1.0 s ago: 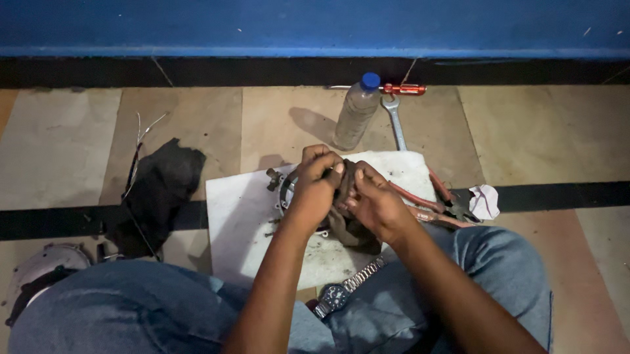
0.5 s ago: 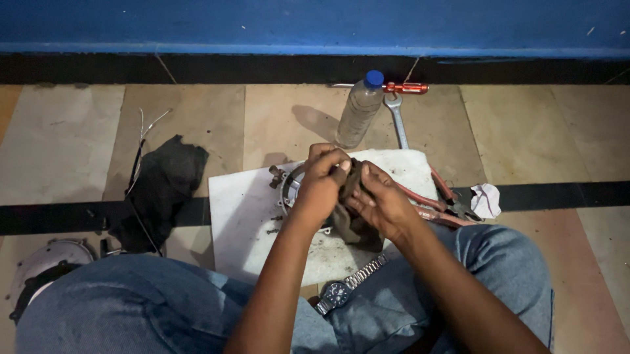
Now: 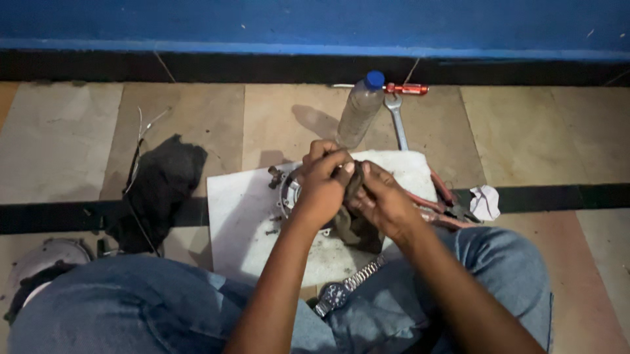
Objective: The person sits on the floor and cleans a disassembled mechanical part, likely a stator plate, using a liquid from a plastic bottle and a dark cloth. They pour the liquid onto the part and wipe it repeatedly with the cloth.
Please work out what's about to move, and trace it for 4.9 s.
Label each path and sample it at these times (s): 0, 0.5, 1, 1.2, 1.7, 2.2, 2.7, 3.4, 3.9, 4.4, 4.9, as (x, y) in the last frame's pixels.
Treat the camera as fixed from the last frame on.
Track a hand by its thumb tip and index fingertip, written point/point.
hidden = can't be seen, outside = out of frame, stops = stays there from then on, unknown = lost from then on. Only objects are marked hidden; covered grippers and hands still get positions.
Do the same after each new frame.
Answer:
dark olive-brown cleaning cloth: (355, 214) (365, 202) (366, 209) (364, 206) (355, 208) (355, 211) (358, 210) (363, 218) (361, 220) (370, 220) (365, 218)
left hand: (352, 168)/(350, 163) (347, 164)/(343, 157) (344, 178)/(350, 163) (337, 189)/(340, 181) (327, 184)/(328, 180) (343, 179)/(346, 171) (350, 168)/(350, 166) (346, 175)/(348, 170) (353, 162)/(350, 170) (367, 164)/(362, 166) (358, 163)/(352, 163)
right hand: (365, 166)/(352, 173) (396, 159)/(379, 154) (381, 174)/(374, 157) (383, 174)/(375, 157) (368, 179)/(362, 164) (353, 178)/(347, 175) (352, 174)/(349, 172) (358, 175)/(359, 175) (362, 169)/(364, 168) (376, 152)/(371, 169) (367, 157)/(359, 170)

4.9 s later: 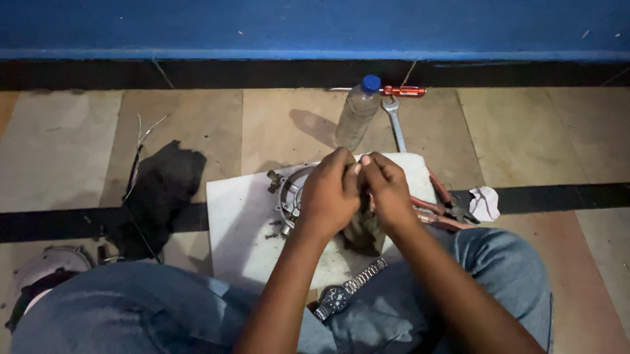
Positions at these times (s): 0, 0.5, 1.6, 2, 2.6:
dark olive-brown cleaning cloth: (362, 221) (358, 218) (364, 222) (352, 220) (348, 217)
left hand: (355, 166)/(348, 166) (346, 166)/(341, 166) (356, 174)/(353, 171) (343, 163)/(339, 173) (337, 160)/(336, 174)
right hand: (364, 160)/(356, 173) (353, 166)/(349, 173) (364, 161)/(360, 178) (352, 170)/(350, 178) (346, 168)/(341, 175)

